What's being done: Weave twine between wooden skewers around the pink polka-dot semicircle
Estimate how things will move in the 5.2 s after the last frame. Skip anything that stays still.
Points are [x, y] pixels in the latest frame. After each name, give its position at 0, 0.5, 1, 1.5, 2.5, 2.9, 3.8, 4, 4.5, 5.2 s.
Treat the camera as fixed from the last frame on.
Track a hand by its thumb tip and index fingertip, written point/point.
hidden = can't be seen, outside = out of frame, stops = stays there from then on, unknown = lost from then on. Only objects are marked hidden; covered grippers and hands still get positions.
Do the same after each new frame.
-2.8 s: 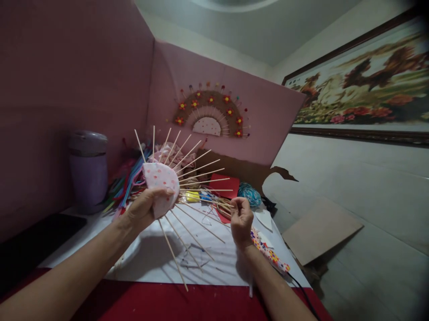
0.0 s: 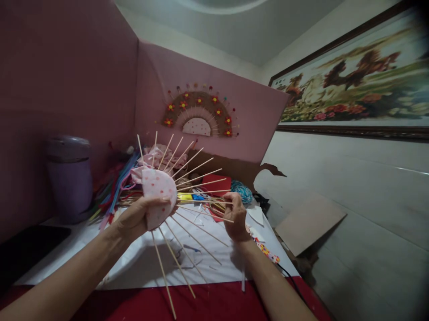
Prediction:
pink polka-dot semicircle with wooden skewers: [160, 197] [158, 198] [163, 201] [170, 210] [169, 213] [170, 213] [164, 203] [161, 202] [157, 200] [152, 197]
strand of brown twine: [204, 201] [207, 200] [196, 206] [196, 212] [190, 222] [193, 216] [211, 201] [209, 199] [208, 199] [206, 200]
left hand: [169, 202]/[171, 191] [167, 203]/[168, 196] [169, 201]/[176, 201] [175, 209]/[183, 206] [173, 204]/[181, 203] [175, 207]/[181, 205] [171, 199]/[177, 199] [169, 199]/[174, 200] [166, 197]/[171, 195] [161, 194]/[164, 193]
right hand: [227, 200]/[223, 199] [229, 198]/[228, 196] [212, 215]/[205, 214] [202, 223]/[194, 222] [192, 221]/[186, 223] [199, 217]/[195, 215] [233, 194]/[232, 192] [232, 195]/[233, 192] [233, 198]/[233, 192] [231, 201]/[228, 197]

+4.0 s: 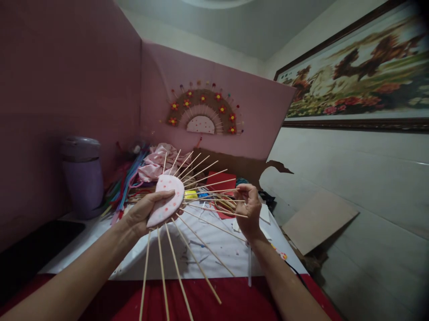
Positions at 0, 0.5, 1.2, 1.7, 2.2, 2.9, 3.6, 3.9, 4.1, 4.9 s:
pink polka-dot semicircle with wooden skewers: [168, 199] [164, 196] [159, 193] [173, 203] [179, 210] [174, 209] [177, 213] [174, 209] [165, 201] [161, 200]
strand of brown twine: [214, 196] [213, 195] [211, 197] [204, 198] [201, 201] [196, 207] [200, 205] [203, 201] [209, 195] [215, 192]
left hand: [175, 196]/[180, 197] [172, 194]/[177, 191] [167, 191]/[170, 190] [179, 197]/[188, 200] [183, 205]/[191, 203] [181, 201]/[189, 202] [183, 209]/[190, 205] [179, 207]/[186, 201] [171, 200]/[177, 194] [169, 200]/[174, 195]
right hand: [237, 192]/[238, 188] [238, 195]/[239, 189] [237, 198]/[234, 193] [214, 200]/[210, 198] unknown

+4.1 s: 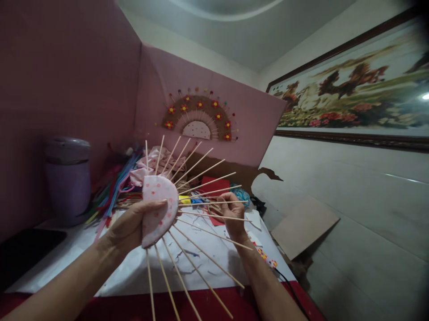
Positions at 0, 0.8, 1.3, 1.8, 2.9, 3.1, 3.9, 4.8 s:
pink polka-dot semicircle with wooden skewers: [160, 208] [155, 207] [163, 214] [167, 219] [170, 223] [171, 224] [169, 233] [152, 227]
strand of brown twine: [204, 202] [210, 199] [199, 207] hidden [194, 218] [195, 219] [195, 220] [203, 208]
left hand: [166, 207]/[172, 200] [163, 207]/[169, 201] [169, 211]/[178, 207] [173, 214]/[181, 214] [178, 212]/[185, 213] [179, 213]/[186, 214] [176, 211]/[180, 214] [166, 206]/[173, 207]
right hand: [219, 198]/[220, 203] [233, 193]/[236, 192] [206, 209]/[205, 209] unknown

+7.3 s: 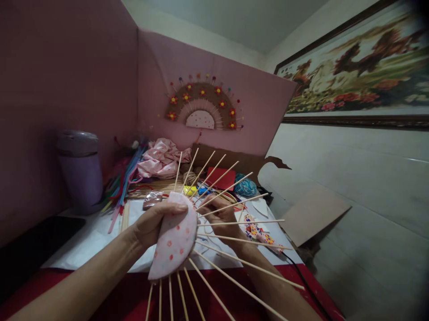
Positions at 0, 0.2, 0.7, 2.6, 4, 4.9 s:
pink polka-dot semicircle with wooden skewers: [175, 235] [176, 238] [170, 232] [178, 216] [230, 192] [231, 190]
strand of brown twine: [202, 208] [201, 208] [206, 197] hidden [213, 186] [210, 200]
left hand: [185, 212]/[190, 211] [187, 213]/[192, 213] [184, 210]/[190, 209] [174, 182]/[177, 184] [215, 191]/[219, 185] [214, 200]/[219, 202]
right hand: [199, 209]/[200, 213] [201, 207]/[199, 212] [217, 193]/[216, 195] unknown

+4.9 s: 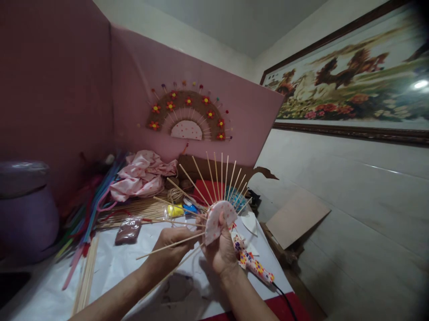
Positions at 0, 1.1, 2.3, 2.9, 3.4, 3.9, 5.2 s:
pink polka-dot semicircle with wooden skewers: [219, 220] [228, 215] [235, 213] [246, 212] [244, 211] [242, 210] [220, 220]
strand of brown twine: [195, 241] [183, 214] [203, 252] [193, 224] [190, 221] [188, 221] [192, 251]
left hand: [199, 240]/[206, 242] [165, 206]/[157, 215] [197, 279]/[190, 286] [169, 232]/[170, 238] [166, 221]/[166, 226] [164, 226]/[165, 231] [195, 234]/[196, 235]
right hand: [221, 213]/[210, 211] [227, 211]/[221, 208] [233, 208]/[227, 206] [246, 206]/[239, 204] [243, 206]/[238, 205] [242, 206]/[235, 203] [223, 216]/[212, 212]

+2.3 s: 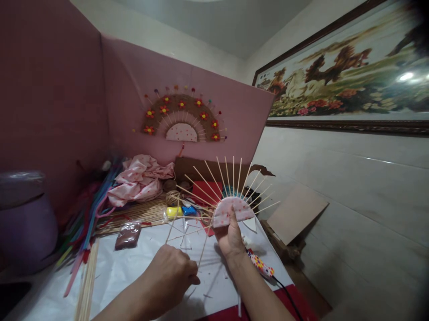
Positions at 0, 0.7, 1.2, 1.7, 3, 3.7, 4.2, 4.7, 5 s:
pink polka-dot semicircle with wooden skewers: [233, 211] [243, 210] [242, 209] [239, 208] [217, 219] [215, 221] [215, 222] [212, 225] [212, 226]
strand of brown twine: [202, 251] [192, 225] [188, 221] [187, 222] [191, 251] [192, 254] [192, 255] [195, 245] [195, 245]
left hand: [198, 278]/[191, 286] [168, 234]/[169, 240] [164, 223]/[165, 228] [163, 228]/[164, 233] [193, 233]/[194, 234] [197, 239]/[202, 234] [198, 241]/[202, 236] [196, 246]/[202, 233] [197, 256]/[204, 234]
right hand: [230, 207]/[225, 205] [242, 204]/[236, 202] [240, 204]/[235, 203] [239, 204]/[232, 202] [220, 214]/[209, 211] [217, 215]/[205, 214] stops

